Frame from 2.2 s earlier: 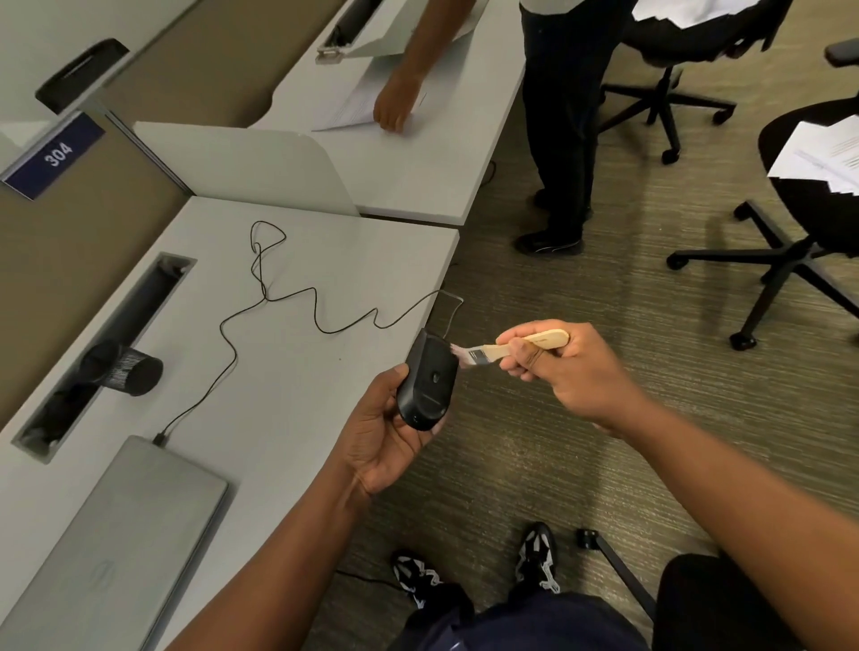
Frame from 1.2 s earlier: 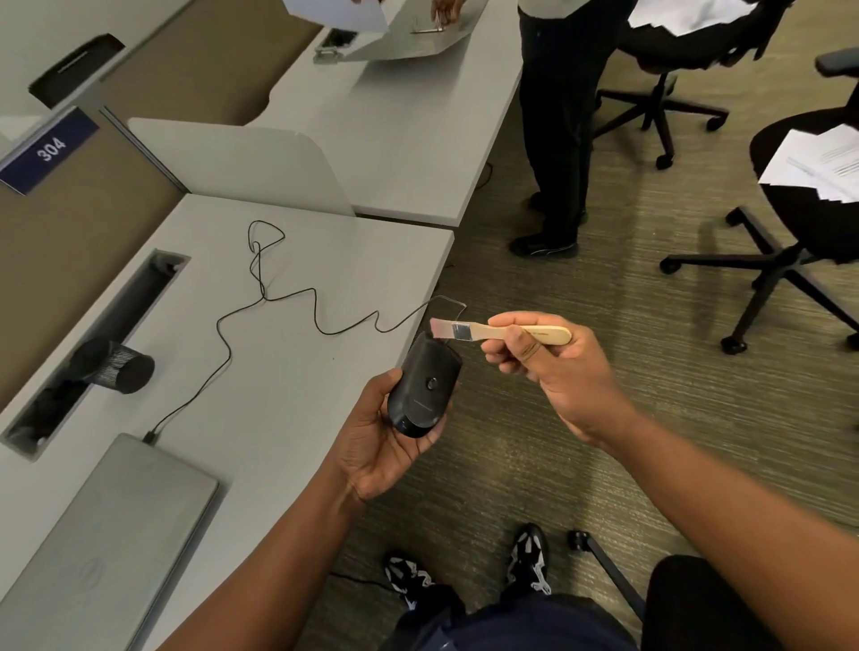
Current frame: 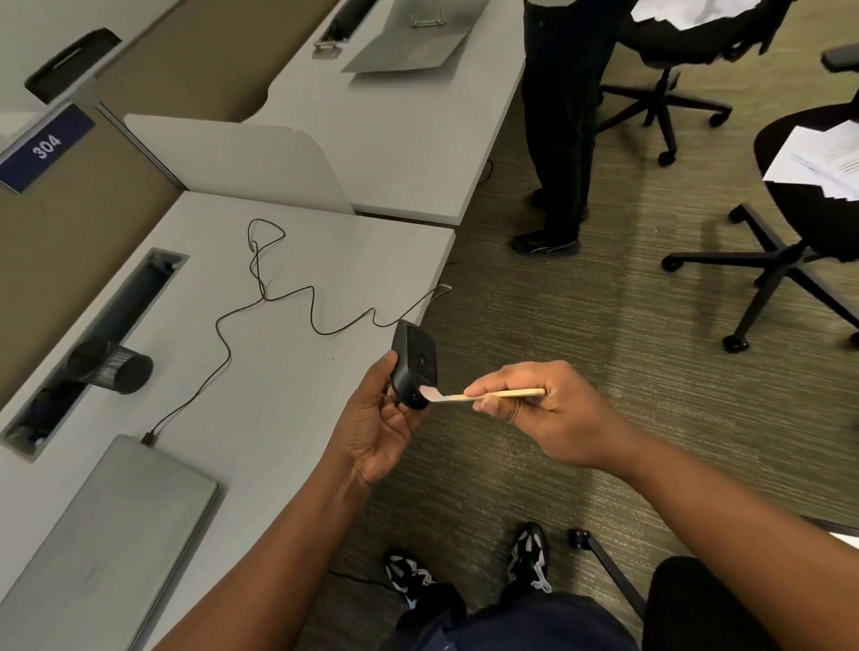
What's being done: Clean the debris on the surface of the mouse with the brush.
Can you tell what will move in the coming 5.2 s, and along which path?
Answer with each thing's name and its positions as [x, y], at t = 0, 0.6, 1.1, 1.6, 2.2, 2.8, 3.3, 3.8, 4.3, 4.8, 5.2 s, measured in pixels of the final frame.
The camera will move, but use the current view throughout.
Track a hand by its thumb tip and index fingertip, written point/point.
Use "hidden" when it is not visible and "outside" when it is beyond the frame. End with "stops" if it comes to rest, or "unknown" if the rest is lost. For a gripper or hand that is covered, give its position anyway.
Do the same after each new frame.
black wired computer mouse: [415, 364] [413, 359] [416, 360] [414, 360] [408, 363] [411, 358] [419, 361] [422, 368] [422, 370] [427, 377] [433, 380]
small wooden-handled brush: [483, 395] [480, 402] [505, 382] [501, 381] [490, 395] [486, 380] [505, 357] [491, 371] [503, 357] [515, 336] [518, 316]
left hand: [401, 362]/[413, 360] [403, 361]/[416, 359] [405, 360]/[419, 357] [405, 355]/[417, 356] [395, 361]/[410, 359] [397, 355]/[415, 357] [415, 361]/[428, 351] [418, 363]/[439, 355] [419, 370]/[442, 360] [421, 374]/[451, 361] [427, 376]/[452, 368]
right hand: [483, 402]/[466, 393] [484, 413]/[469, 406] [503, 387]/[490, 382] [505, 383]/[490, 378] [494, 407]/[478, 395] [486, 378]/[477, 374] [499, 357]/[499, 347] [502, 360]/[491, 359] [510, 348]/[503, 345] [519, 330]/[514, 325] [529, 307]/[522, 301]

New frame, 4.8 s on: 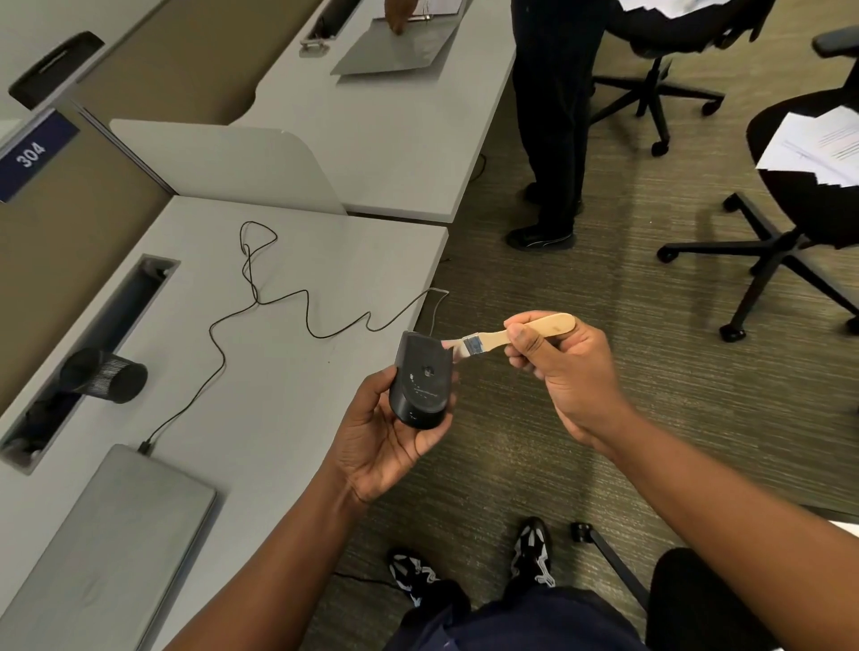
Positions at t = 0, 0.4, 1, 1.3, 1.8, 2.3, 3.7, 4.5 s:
black wired computer mouse: [421, 380] [427, 383] [420, 389] [423, 394] [443, 396] [434, 395] [452, 414] [460, 419]
small wooden-handled brush: [509, 336] [511, 315] [500, 328] [521, 312] [489, 342] [505, 347] [479, 363] [478, 354]
left hand: [414, 378]/[446, 362] [421, 380]/[447, 369] [412, 385]/[434, 375] [418, 397]/[436, 384] [441, 420]/[439, 369] [441, 416]/[424, 367] [463, 452]/[428, 353] [471, 458]/[447, 354]
right hand: [513, 330]/[508, 325] [521, 306]/[515, 301] [507, 324]/[497, 319] [526, 299]/[519, 298] [487, 338]/[479, 340] [504, 330]/[498, 334] [478, 346]/[477, 354] [472, 347]/[467, 352]

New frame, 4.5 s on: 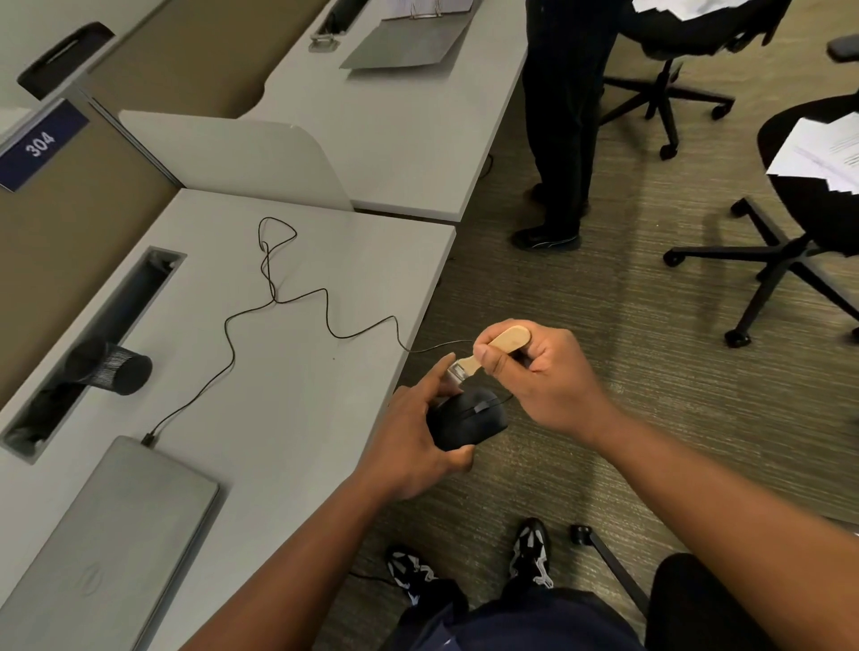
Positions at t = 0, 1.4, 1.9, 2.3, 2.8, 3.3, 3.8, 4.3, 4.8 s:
black wired computer mouse: [467, 419] [471, 410] [469, 411] [465, 408] [465, 406] [462, 400] [452, 398] stops
small wooden-handled brush: [487, 354] [513, 333] [502, 341] [502, 341] [499, 343] [495, 343] [490, 361] [481, 355] [515, 332]
left hand: [477, 459]/[454, 354] [473, 445]/[451, 354] [476, 448]/[459, 353] [472, 443]/[453, 358] [472, 441]/[459, 374] [473, 437]/[460, 369] [469, 435]/[422, 323] [465, 438]/[410, 323] [464, 436]/[393, 324]
right hand: [481, 347]/[476, 353] [513, 324]/[509, 321] [503, 329]/[499, 328] [507, 331]/[500, 328] [502, 332]/[498, 330] [498, 334]/[494, 330] [493, 341]/[492, 345] [480, 341]/[478, 343] [513, 319]/[510, 323]

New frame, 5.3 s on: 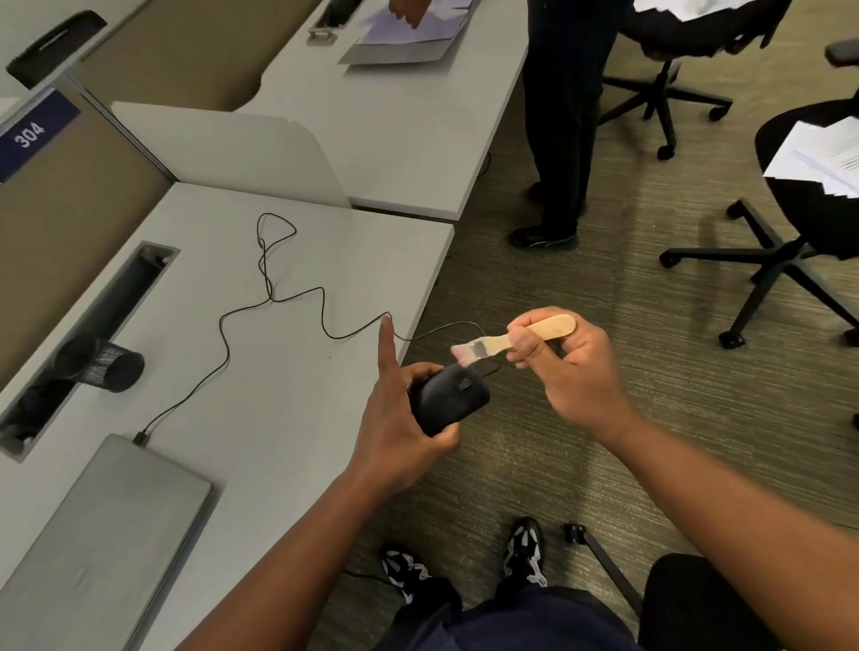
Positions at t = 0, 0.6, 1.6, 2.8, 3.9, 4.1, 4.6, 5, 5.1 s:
black wired computer mouse: [450, 397] [447, 395] [440, 398] [439, 395] [435, 394] [437, 391] [438, 382] [446, 380] [446, 380]
small wooden-handled brush: [513, 340] [494, 362] [500, 361] [496, 361] [513, 354] [497, 362] [510, 375] [494, 380] [495, 381]
left hand: [462, 432]/[384, 320] [457, 429]/[408, 321] [450, 429]/[411, 322] [455, 427]/[392, 317] [452, 429]/[378, 317] [453, 425]/[373, 316] [456, 413]/[356, 318] [469, 411]/[359, 320] [474, 413]/[363, 318]
right hand: [512, 330]/[508, 331] [494, 367]/[486, 368] [501, 365]/[490, 366] [496, 367]/[486, 364] [508, 354]/[501, 355] [501, 362]/[494, 363] [500, 357]/[503, 371] [484, 360]/[483, 364] [483, 360]/[483, 365]

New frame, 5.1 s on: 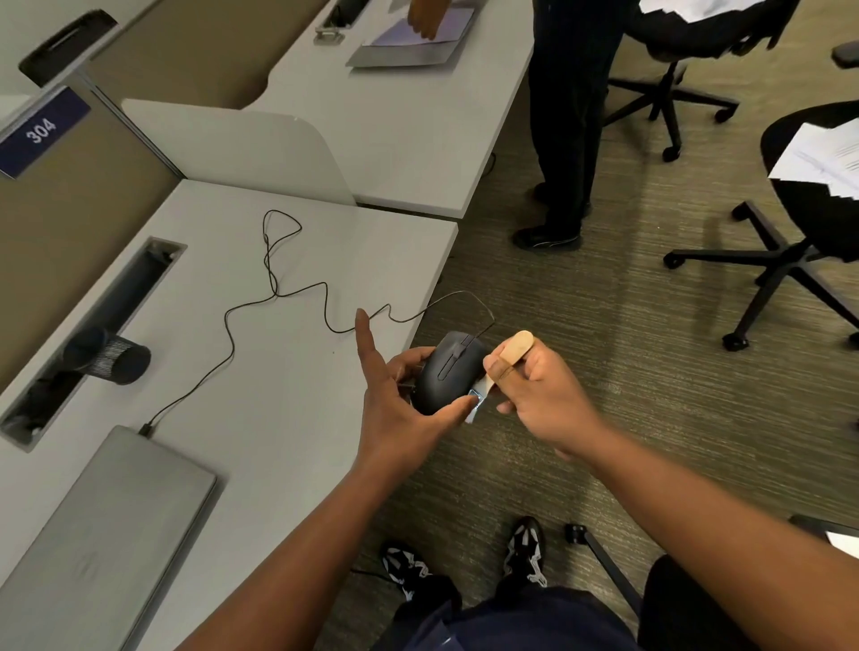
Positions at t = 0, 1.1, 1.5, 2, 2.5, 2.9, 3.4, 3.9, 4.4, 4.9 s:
black wired computer mouse: [448, 373] [471, 375] [464, 375] [454, 388] [437, 374] stops
small wooden-handled brush: [497, 375] [507, 352] [506, 355] [477, 344] [489, 376] [517, 359] [496, 373] [493, 378] [492, 373] [501, 372]
left hand: [476, 407]/[368, 311] [497, 441]/[438, 314] [495, 439]/[440, 319] [481, 440]/[404, 296] [471, 420]/[381, 288] [471, 425]/[385, 291] [470, 429]/[393, 295] stops
right hand: [485, 354]/[486, 359] [493, 341]/[483, 348] [490, 347]/[481, 354] [474, 355]/[463, 344] [491, 378]/[480, 376] [507, 365]/[505, 364] [500, 377]/[492, 376] [502, 383]/[478, 383] [508, 386]/[484, 389] [512, 383]/[498, 387]

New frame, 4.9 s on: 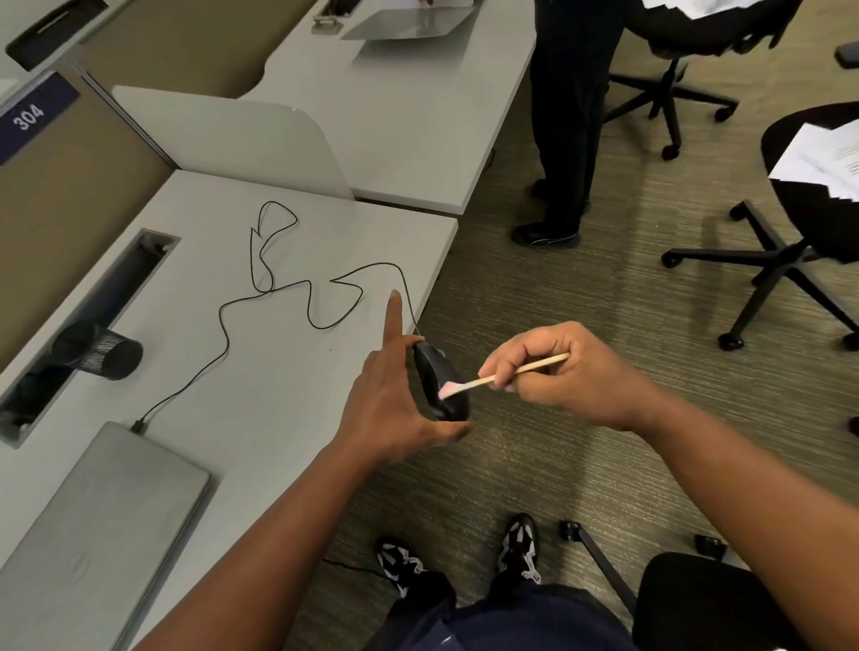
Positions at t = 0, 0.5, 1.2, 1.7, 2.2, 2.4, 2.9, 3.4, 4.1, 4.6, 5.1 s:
black wired computer mouse: [439, 380] [442, 387] [453, 397] [463, 403] [462, 393] [461, 392] [453, 388] [451, 390] [443, 384] stops
small wooden-handled brush: [503, 375] [488, 362] [477, 385] [494, 354] [509, 388] [510, 386] [514, 367] [504, 347] [527, 360] [526, 347] [525, 364]
left hand: [474, 432]/[393, 289] [470, 443]/[400, 294] [475, 449]/[412, 299] [485, 460]/[424, 308] [494, 447]/[408, 299] [492, 441]/[405, 301] [488, 438]/[407, 307] [486, 439]/[396, 298] [480, 434]/[414, 300] stops
right hand: [515, 385]/[500, 389] [487, 375]/[467, 374] [478, 410]/[477, 411] [490, 364]/[487, 353] [497, 392]/[465, 377] [496, 396]/[467, 377] [510, 370]/[497, 351] [501, 343]/[494, 341] [521, 349]/[514, 346] [524, 345]/[516, 342] [522, 354]/[512, 352]

